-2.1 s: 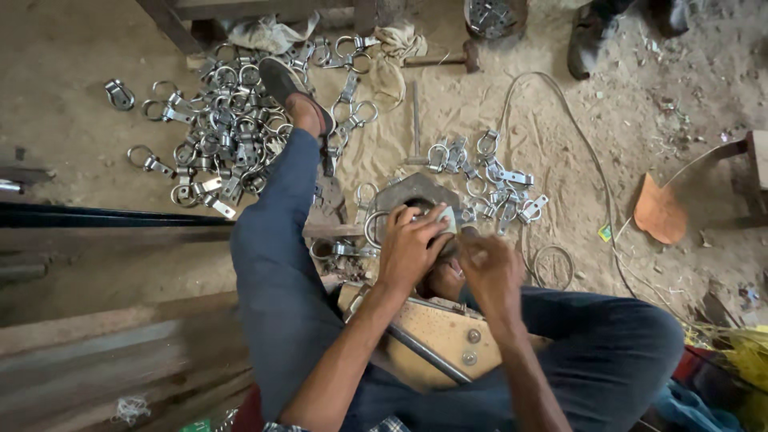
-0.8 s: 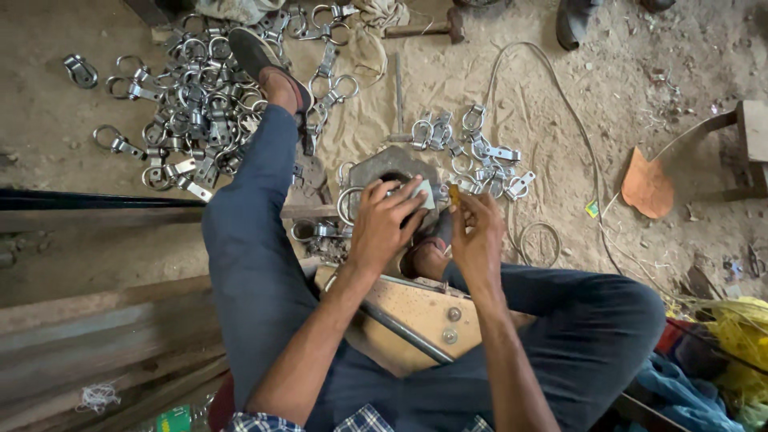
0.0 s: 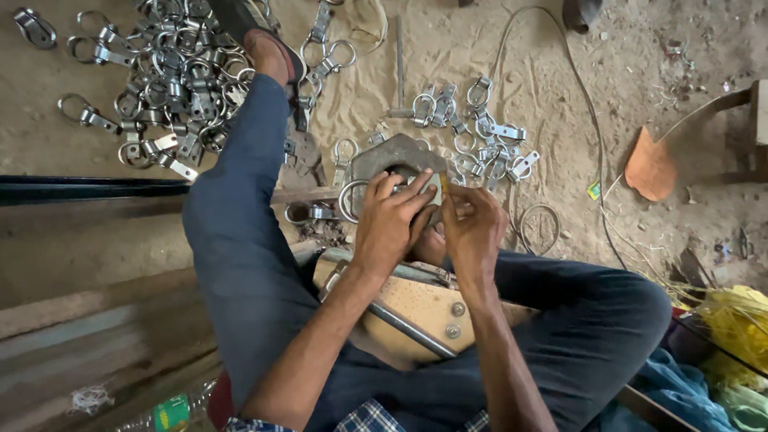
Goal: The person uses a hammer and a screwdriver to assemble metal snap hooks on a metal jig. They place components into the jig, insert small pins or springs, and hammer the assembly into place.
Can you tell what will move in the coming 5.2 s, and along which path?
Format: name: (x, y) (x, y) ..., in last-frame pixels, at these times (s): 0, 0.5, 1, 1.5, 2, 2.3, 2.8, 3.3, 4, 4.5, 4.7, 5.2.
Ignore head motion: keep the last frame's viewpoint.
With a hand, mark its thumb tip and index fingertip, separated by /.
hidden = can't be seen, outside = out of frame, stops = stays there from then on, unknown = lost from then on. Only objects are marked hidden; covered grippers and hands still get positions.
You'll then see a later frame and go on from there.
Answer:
small yellow blade strip: (445, 192) (441, 187) (502, 226) (498, 226) (489, 230) (487, 226) (489, 230) stops
small pale grey square plate: (430, 190) (428, 187) (432, 206) stops
left hand: (433, 209)/(433, 189) (431, 208)/(433, 187) (445, 227)/(442, 197) (335, 284)/(327, 288) (320, 114)/(316, 127) (315, 103)/(311, 114) (313, 91)/(310, 103) (312, 87)/(310, 98) (310, 84)/(308, 95) stops
right hand: (447, 196)/(450, 190) (444, 194)/(451, 193) (503, 223)/(510, 215) (501, 219)/(505, 210) (491, 223)/(496, 215) stops

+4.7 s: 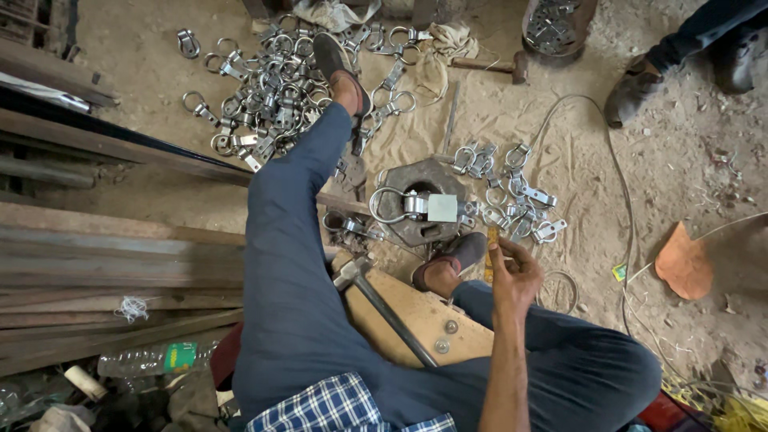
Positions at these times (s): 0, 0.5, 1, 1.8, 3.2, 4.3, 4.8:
left hand: (369, 95)/(366, 103) (370, 94)/(367, 102) (301, 208)/(301, 211) (344, 257)/(341, 258) (322, 230)/(317, 221) (249, 401)/(259, 374) (254, 402)/(263, 371)

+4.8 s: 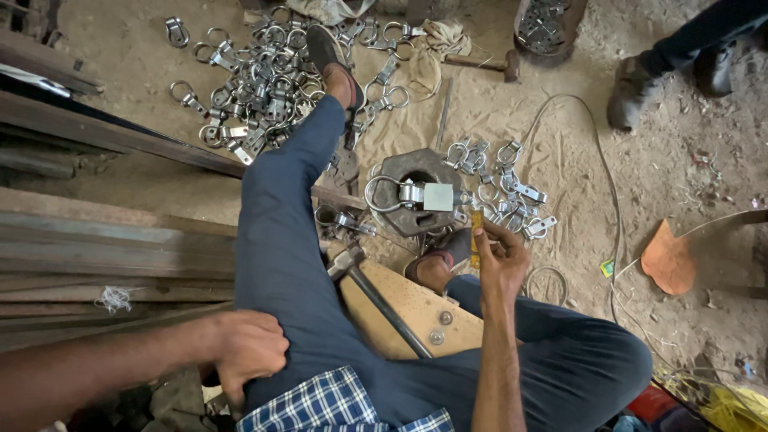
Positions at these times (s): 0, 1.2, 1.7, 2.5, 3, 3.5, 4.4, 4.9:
small yellow blade strip: (476, 238) (483, 239) (479, 238) (472, 236) (467, 232) (453, 203) (484, 224) (499, 235)
left hand: (233, 400)/(243, 369) (428, 222)/(425, 205) (440, 213)/(435, 194) (441, 208)/(439, 189) stops
right hand: (479, 232)/(485, 225) (484, 234)/(490, 227) (481, 232)/(487, 227) (474, 230)/(480, 224) (467, 229)/(474, 220) (452, 205)/(458, 200) (450, 191)/(459, 192) (499, 237)/(503, 236)

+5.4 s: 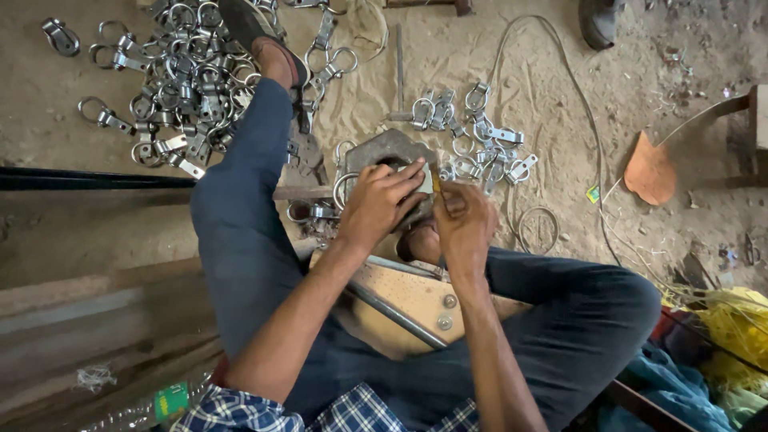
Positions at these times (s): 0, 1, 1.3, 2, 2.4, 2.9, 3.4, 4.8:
small yellow blade strip: (437, 186) (446, 202) (449, 207) (432, 197) (432, 193) (439, 207) (445, 221) (453, 217)
right hand: (438, 198)/(444, 187) (432, 203)/(439, 195) (450, 215)/(455, 208) (431, 196)/(436, 191) (432, 193)/(439, 185) (430, 195)/(438, 189) (443, 225)/(451, 218) (455, 226)/(462, 206)

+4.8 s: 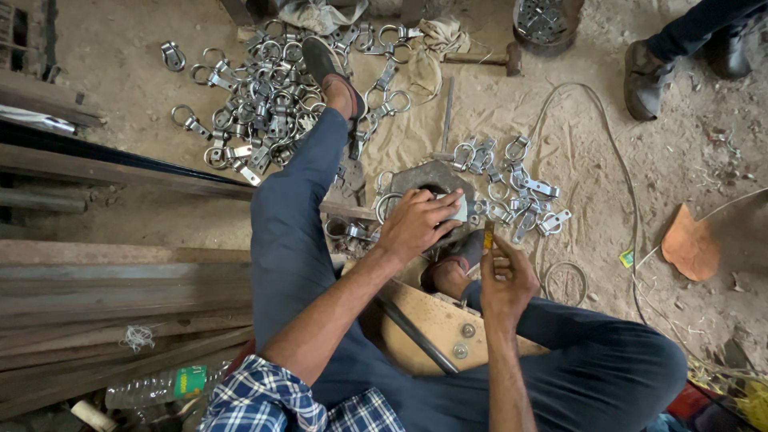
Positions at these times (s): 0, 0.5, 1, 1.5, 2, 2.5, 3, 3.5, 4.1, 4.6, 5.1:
small yellow blade strip: (487, 245) (487, 244) (488, 232) (469, 201) (467, 209) (469, 198) (503, 287) (466, 278) (451, 296) (442, 282) (445, 296)
small pale grey square plate: (454, 208) (453, 207) (457, 203) (453, 195) (449, 190) (453, 193) (448, 208) (426, 314) (423, 327) stops
left hand: (457, 225)/(456, 207) (457, 226)/(456, 207) (459, 223)/(460, 207) (457, 218)/(459, 200) (456, 216)/(458, 199) (457, 218)/(458, 201) (459, 221)/(454, 198) (434, 323)/(440, 290) (439, 300)/(439, 272) (437, 288)/(438, 277) (437, 298)/(443, 287)
right hand: (488, 253)/(498, 236) (489, 250)/(493, 240) (488, 242)/(495, 231) (471, 208)/(475, 204) (469, 211)/(476, 209) (471, 208)/(477, 205) (508, 285)/(512, 280) (471, 276)/(481, 254) (460, 282)/(466, 264) (486, 273)/(486, 274) (498, 289)/(500, 263)

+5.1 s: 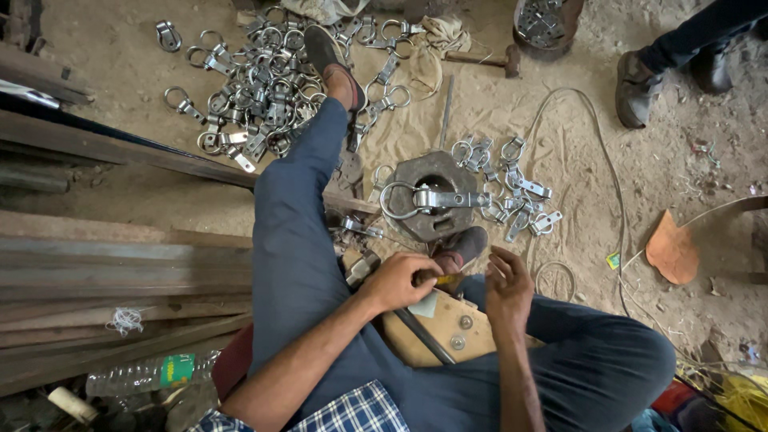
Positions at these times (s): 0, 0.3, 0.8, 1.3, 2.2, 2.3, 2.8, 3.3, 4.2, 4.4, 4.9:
small yellow blade strip: (442, 280) (439, 292) (440, 298) (435, 302) (430, 308) (430, 307) (426, 308) (401, 313) stops
small pale grey square plate: (424, 304) (424, 304) (424, 304) (424, 304) (427, 299) (427, 298) (423, 308) (411, 321) stops
hammer with dark steel handle: (401, 312) (401, 312) (401, 312) (401, 312) (401, 312) (401, 312) (401, 312) (401, 312) (399, 311) (396, 306) (403, 290)
left hand: (434, 282)/(439, 272) (431, 294)/(439, 285) (428, 299)/(436, 293) (426, 303)/(432, 299) (429, 317)/(432, 281) (426, 316)/(429, 284) (432, 318)/(428, 291) (434, 289)/(426, 277) (326, 200)/(340, 195) (326, 201)/(340, 196) (336, 193)/(350, 195)
right hand: (491, 277)/(494, 252) (495, 290)/(497, 250) (494, 287)/(497, 249) (494, 276)/(496, 253) (490, 275)/(494, 253) (491, 274)/(494, 254) (489, 270)/(492, 253) (486, 269)/(488, 255) (385, 320)/(399, 300) (390, 316)/(402, 305) (401, 300)/(409, 287)

